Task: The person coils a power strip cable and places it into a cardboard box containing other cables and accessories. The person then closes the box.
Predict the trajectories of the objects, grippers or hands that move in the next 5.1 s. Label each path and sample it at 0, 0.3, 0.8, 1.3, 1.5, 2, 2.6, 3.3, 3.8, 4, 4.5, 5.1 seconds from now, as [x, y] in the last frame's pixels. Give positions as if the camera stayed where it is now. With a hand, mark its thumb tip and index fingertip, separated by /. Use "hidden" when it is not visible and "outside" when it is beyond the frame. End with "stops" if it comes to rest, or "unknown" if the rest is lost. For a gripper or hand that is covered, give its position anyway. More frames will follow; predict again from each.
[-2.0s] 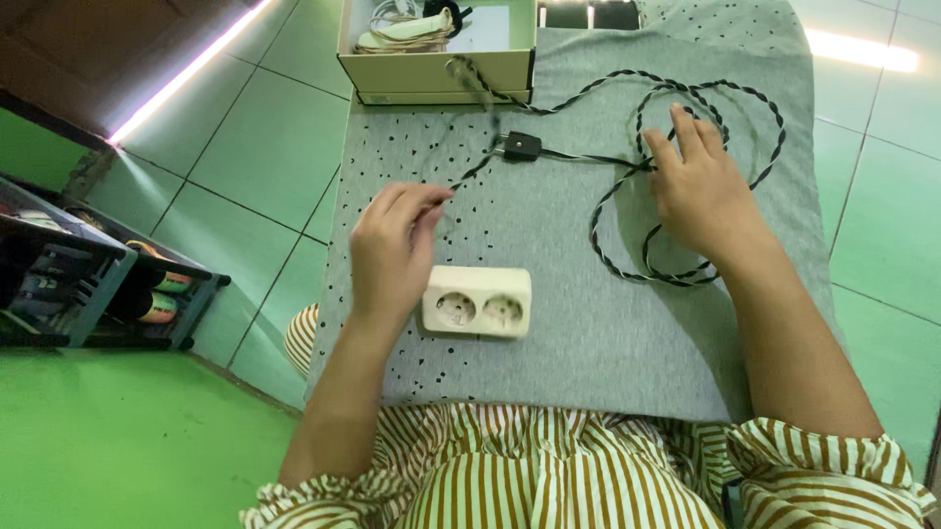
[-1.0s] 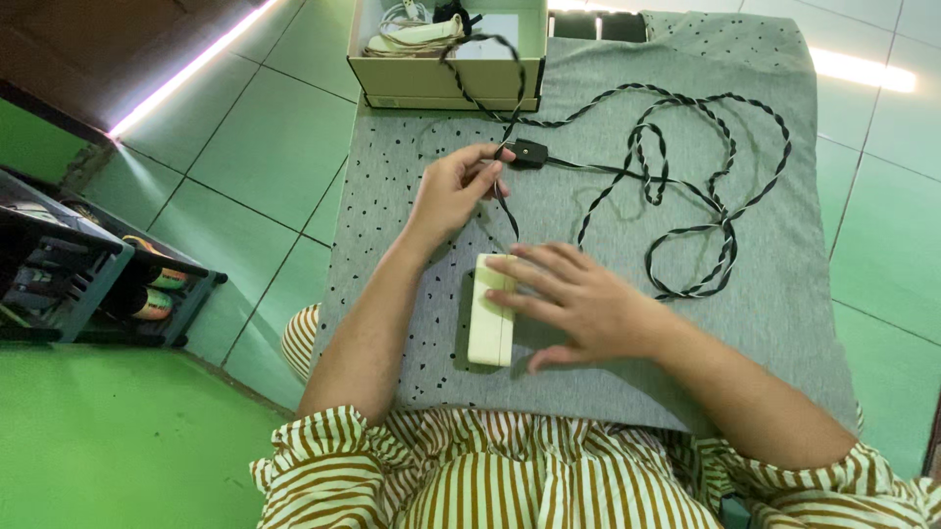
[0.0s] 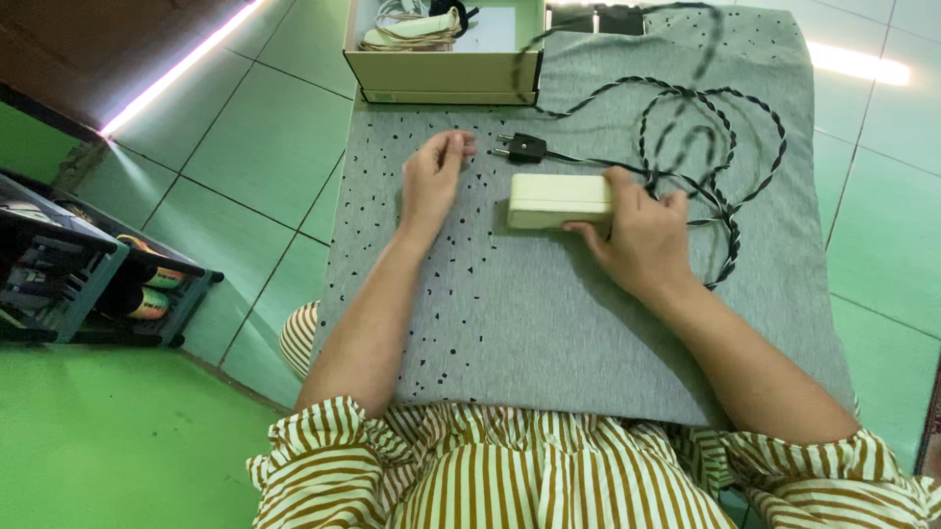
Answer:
white power strip with twisted black-and-white cable: [560, 201] [562, 197] [503, 190] [503, 172] [500, 155] [446, 124] [307, 117] [380, 128] [412, 139] [412, 135] [400, 139] [401, 146]
left hand: [463, 131]/[474, 128] [541, 270]/[536, 142] [451, 180]/[471, 142] [490, 216]/[480, 128] [490, 193]/[463, 114] [359, 108]/[430, 118] [260, 150]/[331, 123] [313, 105]/[379, 120] [376, 126]/[356, 129] [414, 119]/[359, 90] [475, 164]/[476, 165] [525, 208]/[523, 163]
right hand: [569, 230]/[605, 174] [577, 226]/[611, 181] [581, 217]/[591, 197] [724, 137]/[719, 152] [727, 143]/[721, 159] [655, 169]/[673, 161] [654, 187]/[676, 155] [619, 167]/[639, 168] [558, 211]/[569, 203] [535, 217]/[547, 210] [600, 163]/[623, 161] [535, 185]/[569, 191]

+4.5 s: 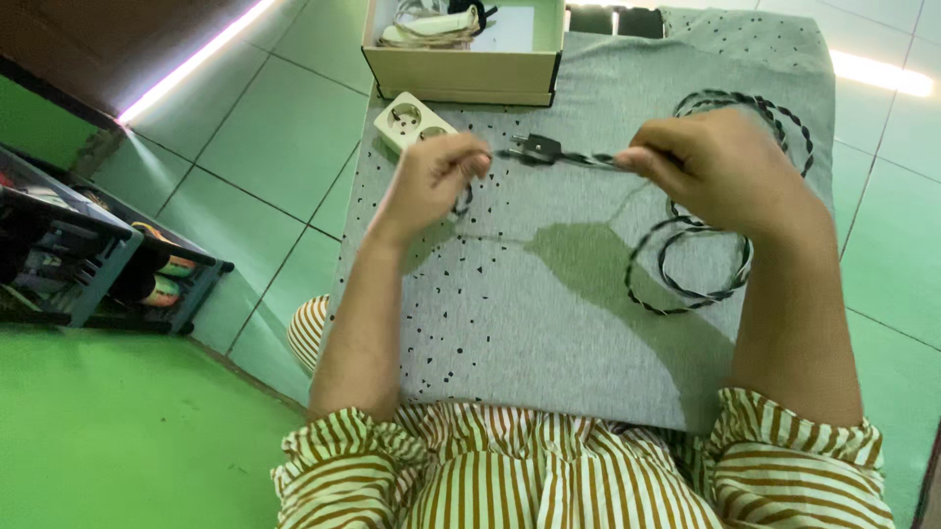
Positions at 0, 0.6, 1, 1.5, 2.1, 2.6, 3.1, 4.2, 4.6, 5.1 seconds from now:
left hand: [491, 159]/[492, 159] [541, 204]/[542, 159] [456, 187]/[446, 183] [459, 182]/[478, 97] [490, 174]/[499, 135] [363, 106]/[373, 109] [442, 143]/[406, 72] [466, 159]/[471, 154] [462, 169]/[468, 165] [487, 185]/[513, 118]
right hand: [621, 160]/[644, 159] [553, 181]/[587, 188] [552, 189]/[578, 196] [583, 175]/[617, 190] [549, 194]/[593, 208] [618, 148]/[652, 152] [634, 131]/[672, 149] [589, 185]/[593, 180] [626, 152]/[651, 158] [587, 180]/[622, 193]

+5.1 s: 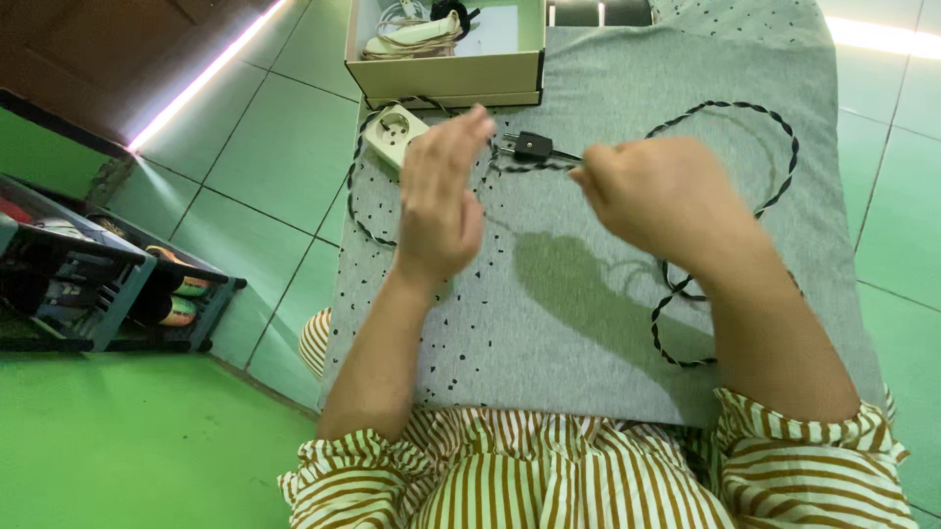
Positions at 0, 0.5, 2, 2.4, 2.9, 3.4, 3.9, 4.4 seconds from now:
white power strip with twisted black-and-white cable: [401, 140] [403, 139] [392, 139] [406, 149] [410, 148] [404, 143] [398, 155] [419, 166]
left hand: [470, 188]/[487, 120] [490, 183]/[479, 176] [461, 166]/[470, 104] [562, 241]/[563, 181] [549, 220]/[539, 213] [453, 168]/[446, 161] [526, 208]/[544, 171] [407, 149]/[406, 133]
right hand: [570, 176]/[606, 187] [546, 200]/[550, 190] [593, 197]/[586, 186] [578, 224]/[575, 220] [604, 211]/[553, 199] [606, 198]/[581, 181] [582, 203]/[567, 186] [560, 162]/[557, 155]

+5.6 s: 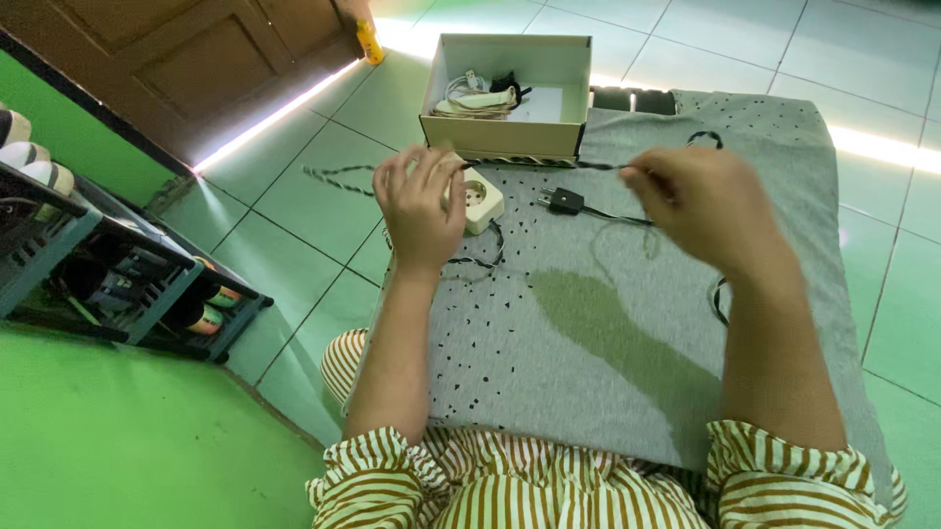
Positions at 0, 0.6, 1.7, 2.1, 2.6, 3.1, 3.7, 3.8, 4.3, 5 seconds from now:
white power strip with twisted black-and-white cable: [473, 198] [460, 183] [466, 192] [462, 194] [463, 193] [452, 194] stops
left hand: [458, 176]/[455, 162] [503, 200]/[499, 195] [473, 263]/[471, 199] [427, 260]/[419, 240] [385, 229]/[387, 228] [391, 184]/[404, 189] [530, 329]/[530, 285] [499, 300]/[506, 262] [497, 256]/[504, 237] [407, 251]/[388, 209]
right hand: [621, 181]/[627, 188] [589, 224]/[591, 218] outside/[901, 155] [893, 141]/[892, 191] [924, 132]/[868, 178] [707, 112]/[677, 125] [670, 130]/[647, 141] [629, 167]/[611, 170] [547, 249]/[553, 243] [593, 205]/[594, 204]

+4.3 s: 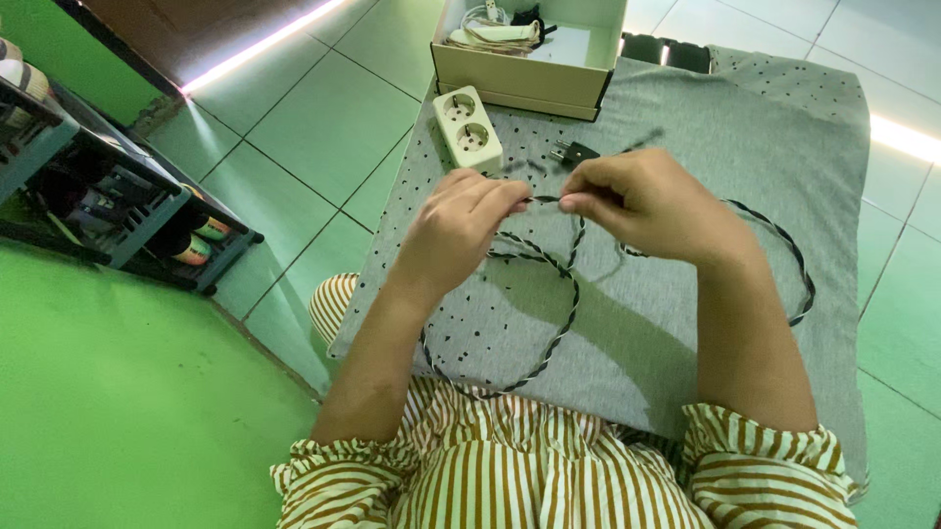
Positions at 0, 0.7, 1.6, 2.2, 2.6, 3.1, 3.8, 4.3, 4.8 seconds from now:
left hand: [511, 210]/[520, 190] [412, 198]/[395, 150] [363, 180]/[351, 177] [544, 218]/[549, 216] [231, 117]/[248, 116] [454, 266]/[431, 210] [400, 251]/[370, 263] [620, 282]/[639, 261] [655, 286]/[630, 238]
right hand: [565, 208]/[571, 202] [621, 162]/[621, 161] [655, 185]/[687, 203] [606, 225]/[625, 237] [747, 129]/[780, 142] [708, 142]/[706, 154] [569, 222]/[585, 214] [669, 161]/[655, 151] [711, 167]/[695, 150]

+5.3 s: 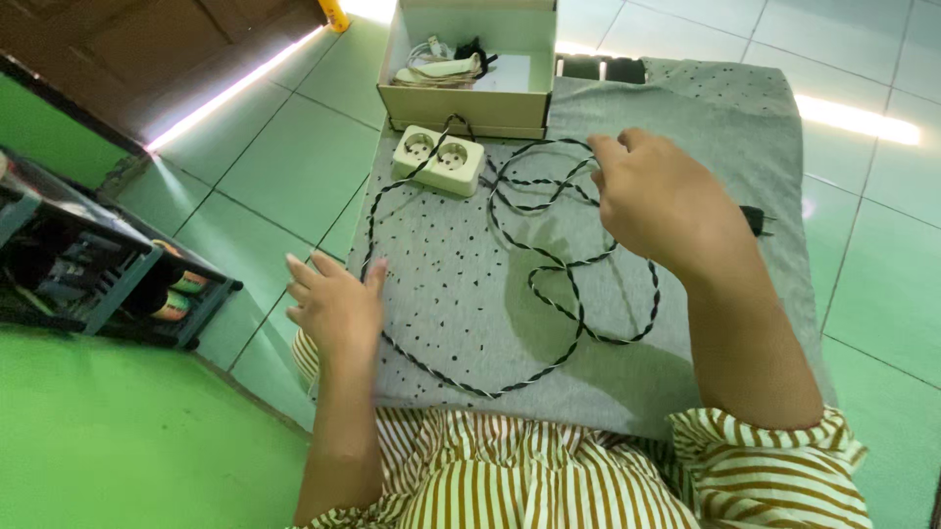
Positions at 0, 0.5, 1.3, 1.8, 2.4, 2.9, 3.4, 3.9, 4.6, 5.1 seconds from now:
white power strip with twisted black-and-white cable: [438, 160] [432, 154] [431, 152] [426, 135] [314, 114] [332, 112] [214, 164] [297, 117] [449, 113] [459, 124]
left hand: [382, 259]/[305, 250] [398, 273]/[362, 241] [425, 187]/[430, 129] [441, 172]/[397, 115] [364, 135]/[260, 123] [383, 143]/[262, 117] [224, 173]/[218, 162] [347, 144]/[251, 130] [428, 149]/[443, 121] [466, 172]/[415, 105]
right hand: [612, 175]/[610, 154] [590, 202]/[593, 159] [574, 225]/[564, 219] [569, 146]/[572, 110] [584, 144]/[596, 136] [548, 138]/[544, 127] [547, 207]/[568, 213] [602, 204]/[651, 204] [547, 155]/[529, 88] [507, 160]/[503, 152]

